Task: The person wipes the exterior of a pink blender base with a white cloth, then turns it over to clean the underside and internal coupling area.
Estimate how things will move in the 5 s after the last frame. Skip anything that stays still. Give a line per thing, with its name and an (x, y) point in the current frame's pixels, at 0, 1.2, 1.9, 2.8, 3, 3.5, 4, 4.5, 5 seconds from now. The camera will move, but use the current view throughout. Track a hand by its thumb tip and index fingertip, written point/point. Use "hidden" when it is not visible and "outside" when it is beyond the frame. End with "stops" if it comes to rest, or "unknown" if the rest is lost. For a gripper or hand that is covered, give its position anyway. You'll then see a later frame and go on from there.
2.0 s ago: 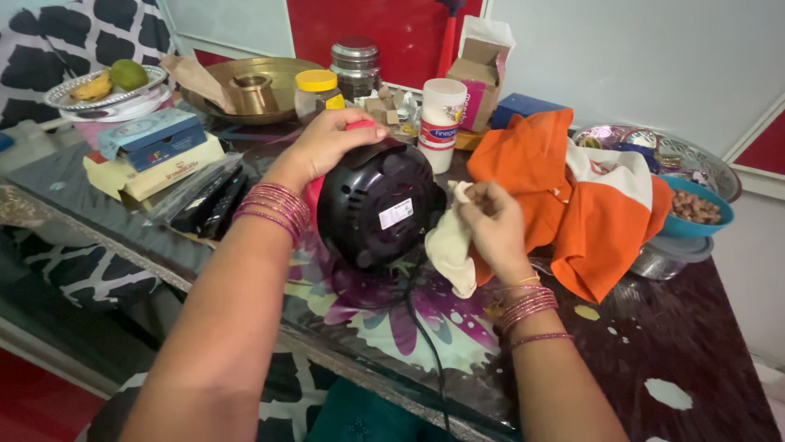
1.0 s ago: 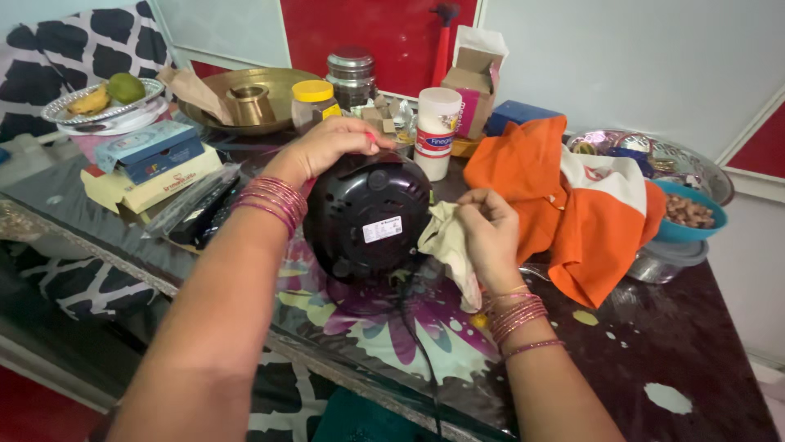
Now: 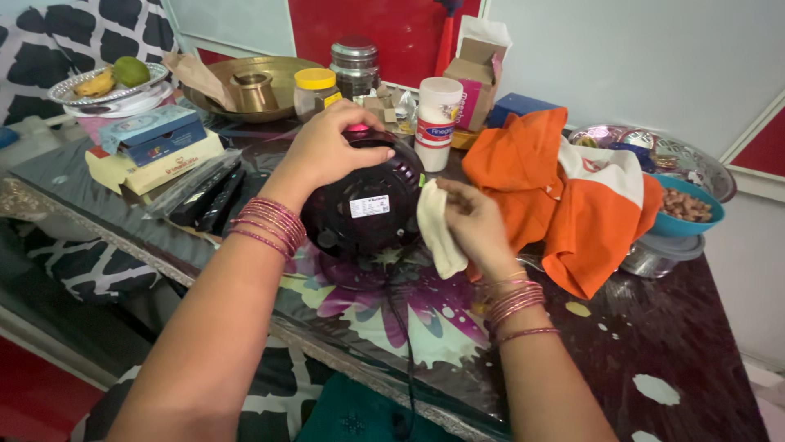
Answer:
white wiping cloth: (438, 228) (385, 264) (381, 252) (406, 254) (388, 253) (371, 260) (375, 244) (422, 275) (406, 286)
left hand: (386, 157)/(376, 133) (386, 140)/(374, 136) (386, 133)/(376, 132) (388, 137)/(374, 134) stops
right hand: (442, 211)/(439, 185) (384, 254)/(373, 235) (384, 260)/(362, 236) (404, 252)/(386, 230) (383, 252)/(371, 234) (386, 283)/(366, 264) (391, 272)/(369, 248) (410, 260)/(407, 249) (403, 255)/(402, 256)

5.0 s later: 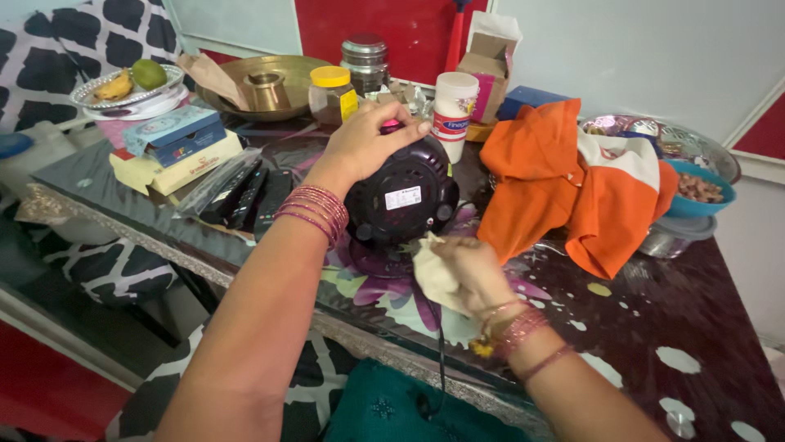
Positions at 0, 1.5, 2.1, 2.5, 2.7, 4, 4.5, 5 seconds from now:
white wiping cloth: (437, 274) (399, 259) (422, 273) (432, 271) (417, 275) (430, 270) (433, 262) (438, 262)
right hand: (433, 244)/(431, 245) (410, 239)/(402, 229) (388, 252)/(421, 227) (403, 259)/(425, 234) (412, 246)/(417, 246) (414, 258)/(401, 242) (427, 245)/(411, 224) (431, 240)/(427, 222)

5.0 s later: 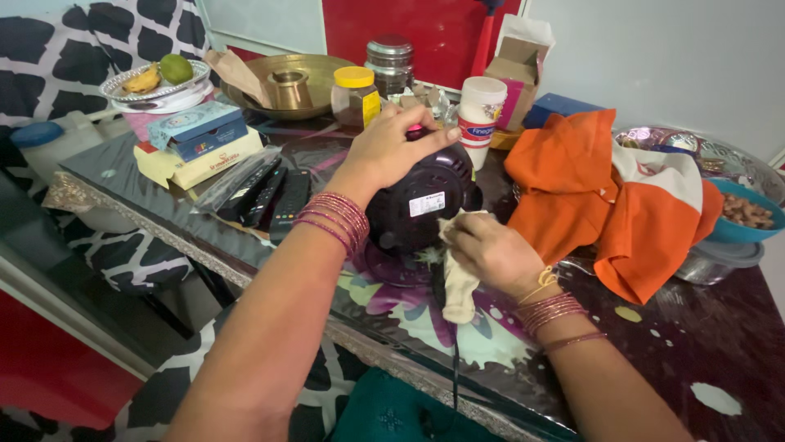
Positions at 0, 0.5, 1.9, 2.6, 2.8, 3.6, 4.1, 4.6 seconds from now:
white wiping cloth: (457, 276) (442, 288) (452, 202) (436, 237) (434, 218) (396, 203) (421, 265) (390, 230)
left hand: (453, 138)/(428, 127) (453, 139)/(427, 130) (442, 123)/(438, 122) (431, 102)/(433, 130) (431, 103)/(434, 133) (431, 104)/(434, 135) (435, 104)/(432, 132) (439, 109)/(434, 121)
right hand: (452, 252)/(448, 233) (433, 273)/(434, 269) (458, 232)/(440, 212) (435, 202)/(434, 185) (433, 165)/(436, 149) (393, 247)/(366, 222) (398, 251)/(375, 236) (409, 249)/(392, 229)

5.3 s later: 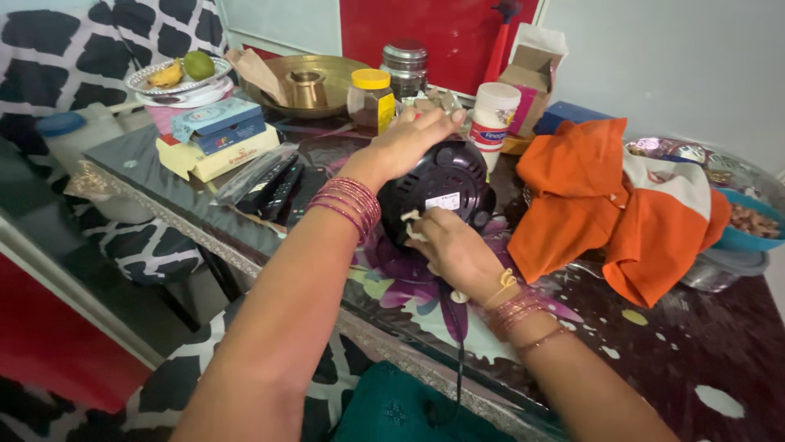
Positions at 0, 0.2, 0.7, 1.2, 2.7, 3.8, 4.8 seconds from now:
pink and black blender base: (435, 192) (434, 191) (428, 191) (427, 194) (414, 194) (422, 197) (429, 197)
white wiping cloth: (418, 230) (447, 257) (466, 253) (422, 249) (465, 194) (492, 237) (493, 265)
left hand: (450, 130)/(456, 118) (438, 136)/(462, 118) (460, 159)/(445, 131) (443, 168)/(453, 144) (446, 107)/(453, 141) (438, 99)/(449, 146) (451, 98)/(451, 139)
right hand: (412, 248)/(413, 229) (430, 242)/(434, 227) (470, 225)/(464, 205) (436, 271)/(433, 257) (461, 184)/(460, 161) (495, 201)/(487, 188) (482, 238)/(477, 221)

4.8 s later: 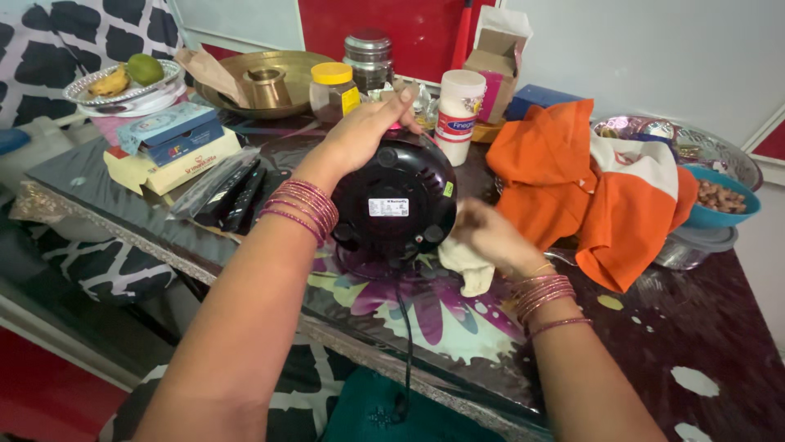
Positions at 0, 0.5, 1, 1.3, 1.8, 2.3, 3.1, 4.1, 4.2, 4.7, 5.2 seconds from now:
pink and black blender base: (392, 196) (397, 197) (402, 193) (400, 191) (400, 193) (400, 192) (400, 190) (380, 184) (379, 186) (377, 188) (373, 190)
white wiping cloth: (467, 262) (479, 243) (479, 258) (480, 252) (471, 242) (468, 243) (462, 273) (510, 354) (508, 358) (654, 210) (489, 202)
black power cord: (408, 334) (408, 334) (408, 334) (408, 334) (408, 334) (408, 334) (408, 334) (453, 322) (498, 404) (523, 153) (459, 146)
left hand: (404, 92)/(412, 134) (412, 94)/(415, 131) (418, 93)/(414, 127) (417, 92)/(413, 125) (416, 93)/(414, 124) (417, 93)/(412, 124) (429, 148)/(412, 131) (383, 135)/(371, 125) (382, 137)/(370, 126) (385, 143)/(375, 129) (376, 149)/(360, 133)
right hand: (454, 234)/(448, 217) (481, 195)/(484, 191) (461, 225)/(455, 215) (467, 224)/(456, 216) (466, 217)/(450, 197) (450, 216)/(451, 202) (442, 237)/(450, 249) (446, 329)/(431, 294) (470, 316)/(446, 269) (570, 151)/(577, 115) (488, 141)/(483, 114)

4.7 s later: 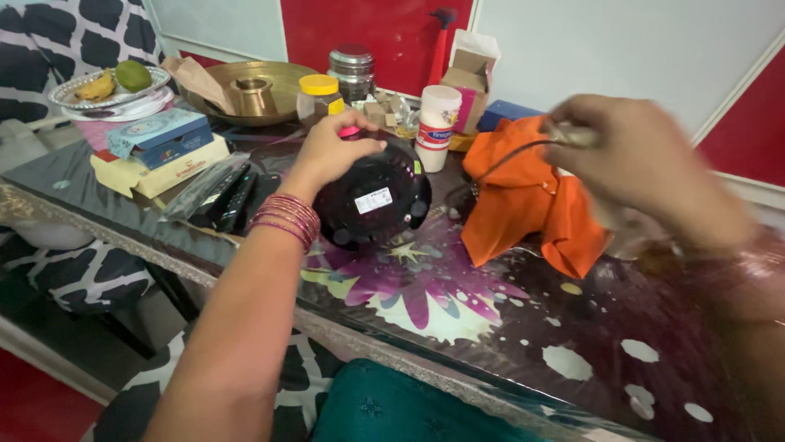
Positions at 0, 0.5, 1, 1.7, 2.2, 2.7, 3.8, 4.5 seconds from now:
pink and black blender base: (372, 188) (369, 190) (363, 193) (352, 194) (378, 187) (398, 198) (393, 189) (399, 208)
white wiping cloth: (607, 203) (471, 201) (488, 289) (437, 276) (458, 295) (461, 302) (485, 272) (432, 277)
black power cord: (515, 152) (457, 149) (478, 210) stops
left hand: (379, 147)/(370, 134) (372, 152)/(356, 138) (352, 156)/(337, 143) (350, 189)/(328, 172) (439, 258)/(425, 236) (418, 296)/(418, 273) (404, 294)/(397, 253) (429, 183)/(408, 136)
right hand: (542, 155)/(547, 126) (470, 146)/(465, 123) (463, 284)/(431, 252) (438, 182)/(402, 216) (469, 186)/(416, 211) (466, 202)/(422, 215) (486, 234)/(476, 226) (418, 257)/(412, 236)

